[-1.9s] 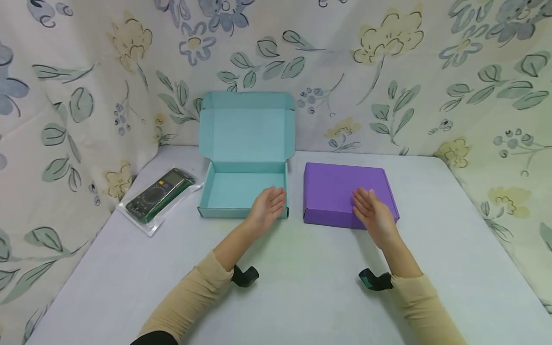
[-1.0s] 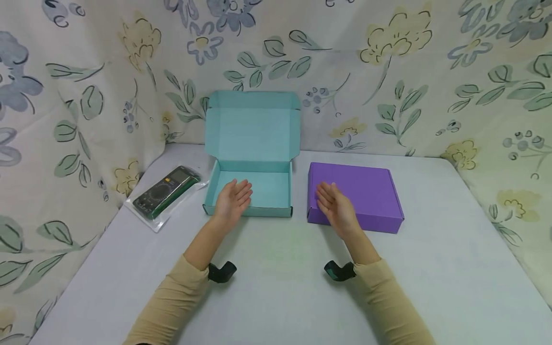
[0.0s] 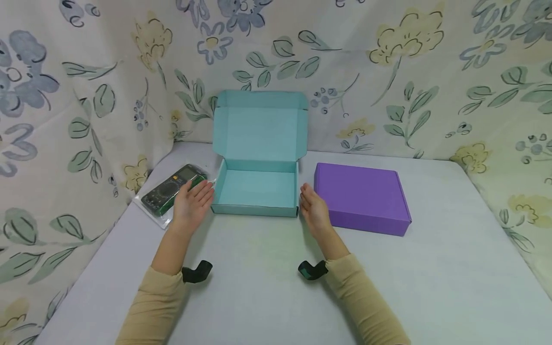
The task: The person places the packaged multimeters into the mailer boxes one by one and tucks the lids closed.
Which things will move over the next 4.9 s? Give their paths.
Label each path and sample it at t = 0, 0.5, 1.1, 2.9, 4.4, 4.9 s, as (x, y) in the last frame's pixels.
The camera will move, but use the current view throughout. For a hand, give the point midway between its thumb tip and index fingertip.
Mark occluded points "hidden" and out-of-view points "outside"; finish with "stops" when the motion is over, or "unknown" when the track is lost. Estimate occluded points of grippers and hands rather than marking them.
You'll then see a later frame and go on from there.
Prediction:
left hand: (196, 181) (177, 187) (141, 194) (140, 190) (155, 193) (154, 191)

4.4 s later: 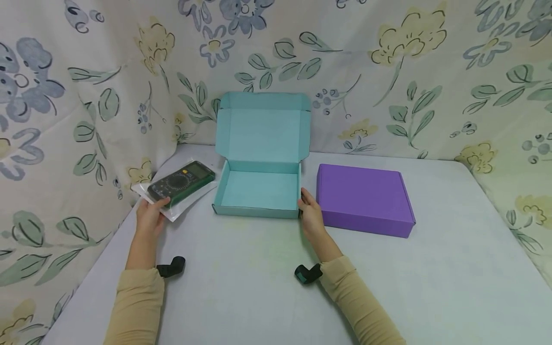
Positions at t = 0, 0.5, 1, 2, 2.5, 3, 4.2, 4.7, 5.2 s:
multimeter in plastic bag: (180, 184) (180, 184) (172, 181) (168, 175) (170, 173) (193, 175) (230, 181) (246, 182) (260, 180)
left hand: (158, 195) (158, 193) (150, 190) (149, 186) (149, 187) (166, 187) (198, 188) (214, 185) (228, 179)

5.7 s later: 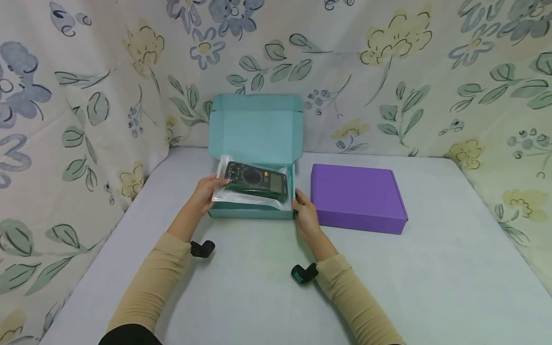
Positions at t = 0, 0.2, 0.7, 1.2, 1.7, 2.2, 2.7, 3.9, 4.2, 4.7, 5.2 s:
left hand: (226, 178) (227, 180) (226, 187) (224, 185) (229, 181) (220, 177) (204, 162) (200, 142) (201, 142) (203, 145) (202, 151)

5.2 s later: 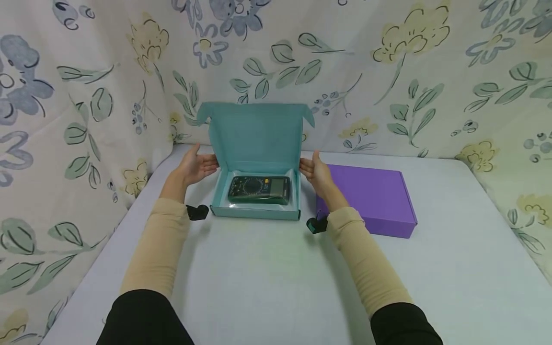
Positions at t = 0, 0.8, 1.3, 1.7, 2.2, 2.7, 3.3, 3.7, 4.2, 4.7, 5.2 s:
left hand: (207, 149) (212, 156) (200, 155) (207, 157) (204, 160) (202, 167) (207, 179) (207, 190) (207, 201) stops
right hand: (308, 155) (300, 162) (304, 162) (305, 166) (300, 174) (303, 181) (304, 187) (301, 192) (299, 195) stops

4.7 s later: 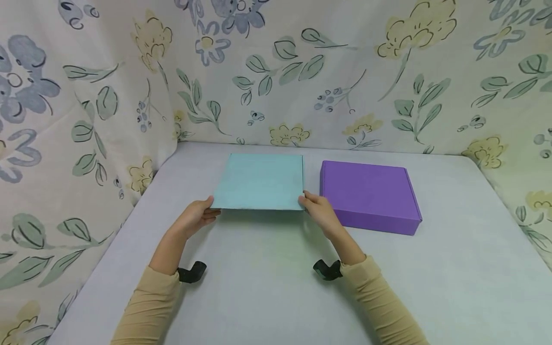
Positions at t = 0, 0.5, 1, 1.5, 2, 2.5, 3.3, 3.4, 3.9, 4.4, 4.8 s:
right hand: (301, 196) (301, 197) (305, 197) (304, 199) (303, 201) (304, 203) (301, 209) (302, 209) (301, 210) (301, 198) (302, 200)

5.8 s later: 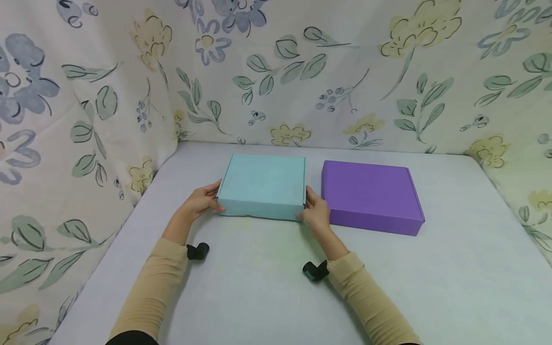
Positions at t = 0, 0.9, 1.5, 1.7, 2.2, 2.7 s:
left hand: (221, 195) (221, 195) (222, 193) (220, 185) (223, 177) unknown
right hand: (303, 202) (303, 201) (301, 196) (303, 190) (309, 178) unknown

